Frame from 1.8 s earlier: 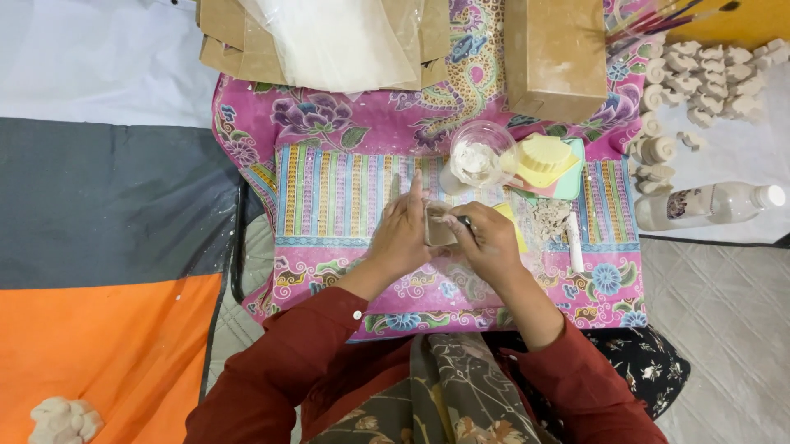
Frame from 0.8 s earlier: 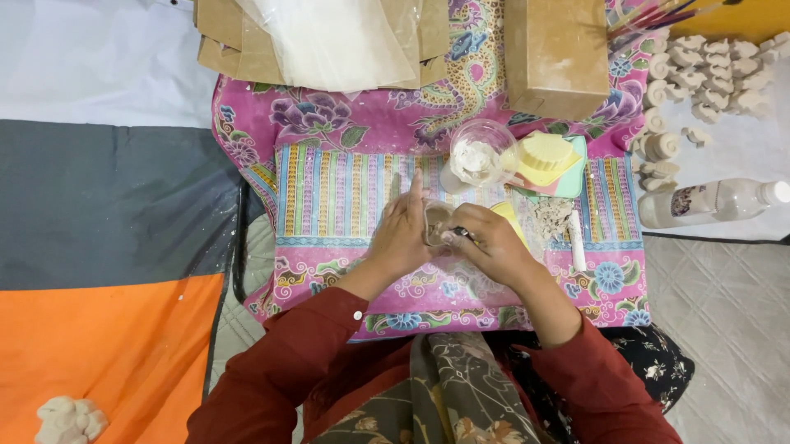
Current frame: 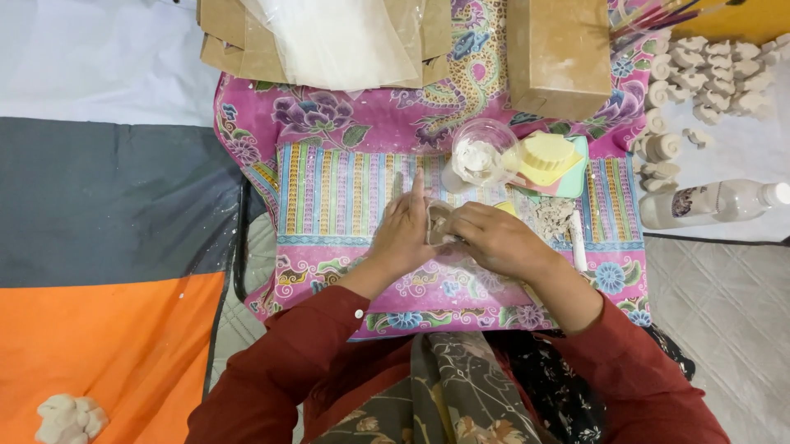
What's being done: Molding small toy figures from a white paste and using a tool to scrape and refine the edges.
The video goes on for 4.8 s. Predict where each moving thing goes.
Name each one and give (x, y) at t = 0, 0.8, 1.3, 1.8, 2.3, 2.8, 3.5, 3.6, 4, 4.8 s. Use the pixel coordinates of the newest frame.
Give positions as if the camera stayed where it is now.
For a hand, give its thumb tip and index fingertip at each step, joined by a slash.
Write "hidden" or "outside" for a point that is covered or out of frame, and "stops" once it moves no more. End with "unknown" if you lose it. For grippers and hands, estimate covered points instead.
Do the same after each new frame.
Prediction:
black-handled metal scraping tool: (442, 227) (472, 222) (461, 227) (457, 221) (464, 219) (475, 222) (460, 222) (459, 222) (454, 229) (455, 234)
right hand: (450, 240)/(445, 230) (477, 211)/(476, 217) (457, 220)/(457, 224) (458, 218)/(460, 217) (466, 215)/(472, 213) (486, 212)/(478, 221) (461, 218)/(462, 218) (460, 222)/(461, 220) (450, 238)/(448, 230) (471, 245)/(463, 236)

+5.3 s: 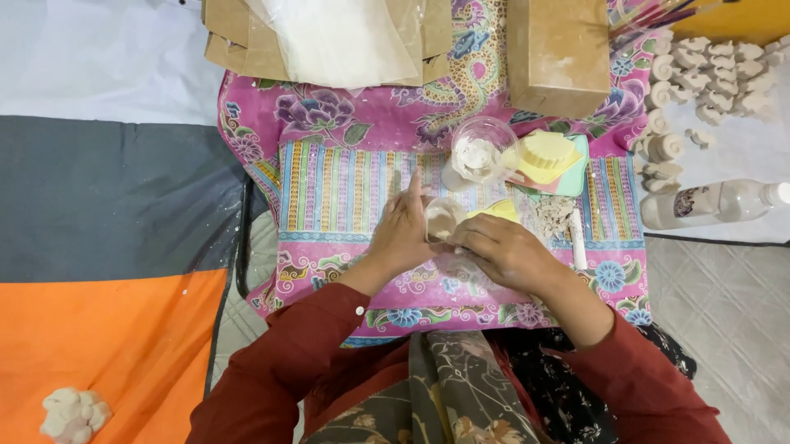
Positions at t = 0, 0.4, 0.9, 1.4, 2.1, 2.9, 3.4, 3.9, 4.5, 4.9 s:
black-handled metal scraping tool: (447, 239) (457, 224) (454, 218) (463, 228) (465, 225) (451, 232) (455, 229) (463, 216) (468, 214) (478, 216)
left hand: (451, 248)/(418, 172) (441, 244)/(418, 171) (452, 248)/(418, 171) (450, 245)/(419, 171) (450, 247)/(418, 172) (447, 247)/(419, 173) (451, 249)/(420, 172) (445, 241)/(415, 170) (444, 245)/(419, 169) (449, 265)/(428, 197)
right hand: (460, 249)/(451, 243) (462, 232)/(463, 231) (466, 230)/(462, 227) (470, 229)/(472, 221) (465, 221)/(469, 219) (450, 232)/(450, 231) (466, 227)/(468, 224) (463, 224)/(465, 201) (469, 230)/(481, 192) (479, 234)/(490, 207)

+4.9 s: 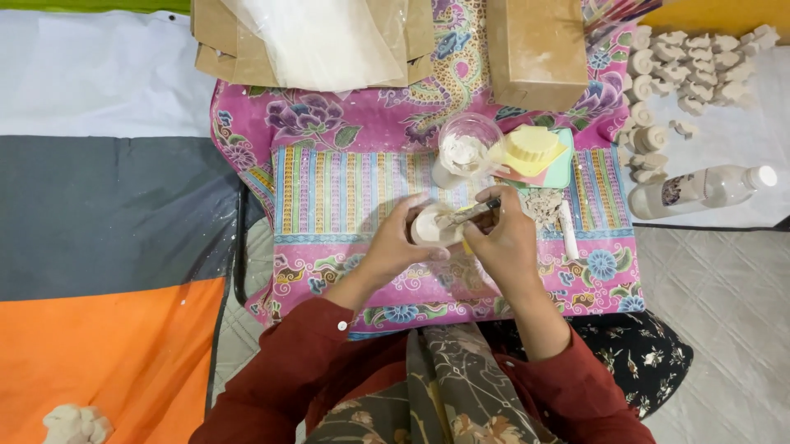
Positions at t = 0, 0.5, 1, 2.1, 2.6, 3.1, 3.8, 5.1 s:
small plastic cup of beige paste: (434, 226) (438, 230) (434, 229) (426, 229) (433, 228) (425, 231) (429, 235) (418, 221)
black-handled metal scraping tool: (469, 212) (466, 211) (459, 216) (444, 224) (447, 235) (435, 226) (443, 232) (446, 223)
left hand: (442, 262)/(419, 196) (413, 220)/(434, 200) (408, 216)/(430, 203) (405, 214)/(423, 199) (411, 213)/(434, 205) (407, 213)/(427, 202) (413, 216)/(429, 208) (383, 214)/(401, 197)
right hand: (471, 230)/(480, 203) (468, 224)/(476, 205) (459, 212)/(459, 205) (442, 219)/(443, 220) (454, 230)/(458, 224) (452, 240)/(447, 235) (441, 236)/(445, 233) (446, 212)/(451, 223)

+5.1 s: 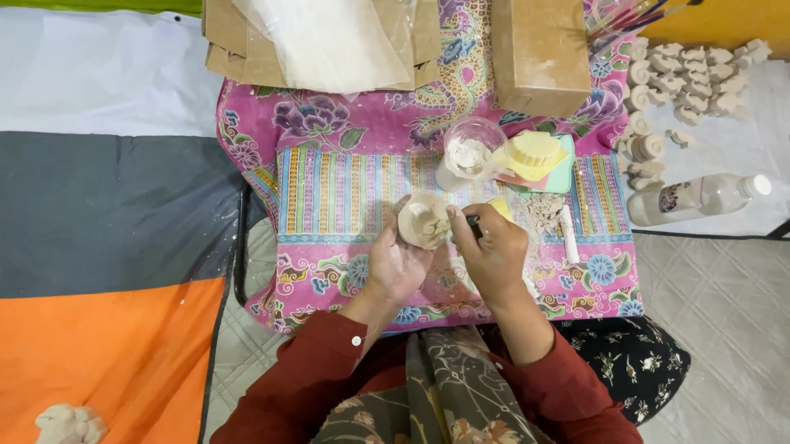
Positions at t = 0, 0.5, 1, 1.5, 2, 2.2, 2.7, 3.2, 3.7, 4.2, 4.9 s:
small plastic cup of beige paste: (423, 222) (423, 224) (422, 219) (423, 220) (420, 221) (422, 214) (426, 204) (430, 217) (425, 212) (429, 220) (431, 221)
black-handled metal scraping tool: (454, 223) (442, 217) (427, 238) (438, 229) (431, 210) (433, 206) (447, 194) (448, 211) (435, 208) (431, 217) (436, 215)
left hand: (389, 215)/(407, 198) (393, 215)/(411, 202) (391, 212)/(407, 199) (391, 212)/(411, 199) (392, 206)/(419, 198) (391, 202)/(420, 194) (391, 193)/(415, 184) (404, 194)/(434, 190) (401, 196)/(419, 198) (407, 200)/(427, 199) (408, 201)/(428, 202)
right hand: (454, 212)/(459, 223) (442, 211)/(445, 212) (432, 235)/(430, 235) (442, 224)/(444, 226) (433, 208)/(439, 206) (435, 199)/(443, 196) (450, 176)/(445, 184) (457, 202)/(457, 199) (459, 224)/(454, 222) (450, 219)/(449, 230) (464, 223)/(460, 222)

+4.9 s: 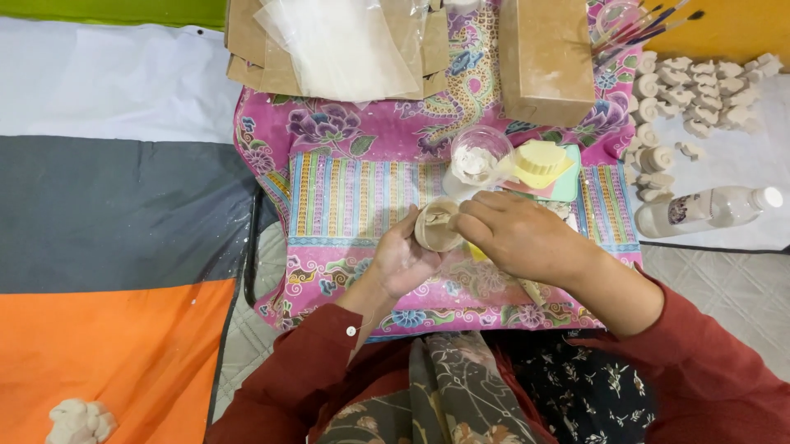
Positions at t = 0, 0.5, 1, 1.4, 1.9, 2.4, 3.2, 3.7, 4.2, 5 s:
small plastic cup of beige paste: (438, 226) (442, 228) (436, 226) (435, 228) (434, 225) (435, 229) (443, 235) (440, 242) stops
black-handled metal scraping tool: (443, 218) (461, 229) (450, 225) (445, 228) (447, 230) (455, 222) (492, 242) (477, 242) (472, 247) (460, 242)
left hand: (416, 206)/(435, 208) (416, 208)/(439, 202) (410, 212)/(433, 208) (410, 212)/(433, 208) (407, 211)/(430, 207) (409, 211)/(431, 207) (436, 267)/(451, 218) (460, 274)/(449, 217) (456, 273)/(449, 220) (454, 267)/(450, 218)
right hand: (470, 227)/(466, 226) (476, 226)/(476, 223) (462, 226)/(462, 223) (457, 225)/(457, 226) (461, 224)/(462, 230) (460, 220)/(465, 220) (467, 252)/(469, 241) (473, 250)/(469, 238) (472, 250)/(467, 244) (465, 246)/(462, 243)

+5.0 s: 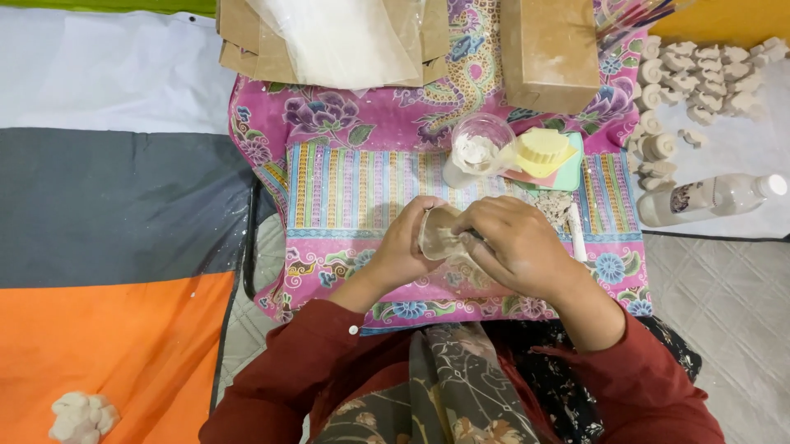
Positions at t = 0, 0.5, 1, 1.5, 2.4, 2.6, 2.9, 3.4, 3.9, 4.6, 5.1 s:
black-handled metal scraping tool: (458, 232) (461, 220) (456, 238) (453, 217) (463, 220) (465, 213) (451, 227) (475, 217) (485, 215) (462, 229) (481, 217)
left hand: (452, 257)/(448, 207) (452, 257)/(449, 207) (459, 253)/(443, 205) (459, 252)/(446, 209) (461, 251)/(439, 206) (461, 249)/(440, 204) (462, 244)/(442, 206) (470, 244)/(443, 200) (476, 243)/(450, 199) (469, 246)/(453, 203) (467, 244)/(443, 198)
right hand: (463, 235)/(459, 232) (467, 225)/(464, 223) (465, 241)/(455, 240) (460, 217)/(465, 215) (474, 208)/(476, 216) (468, 205)/(470, 213) (453, 226)/(457, 226) (483, 216)/(480, 214) (492, 218)/(488, 214) (465, 233)/(460, 225) (494, 227)/(491, 220)

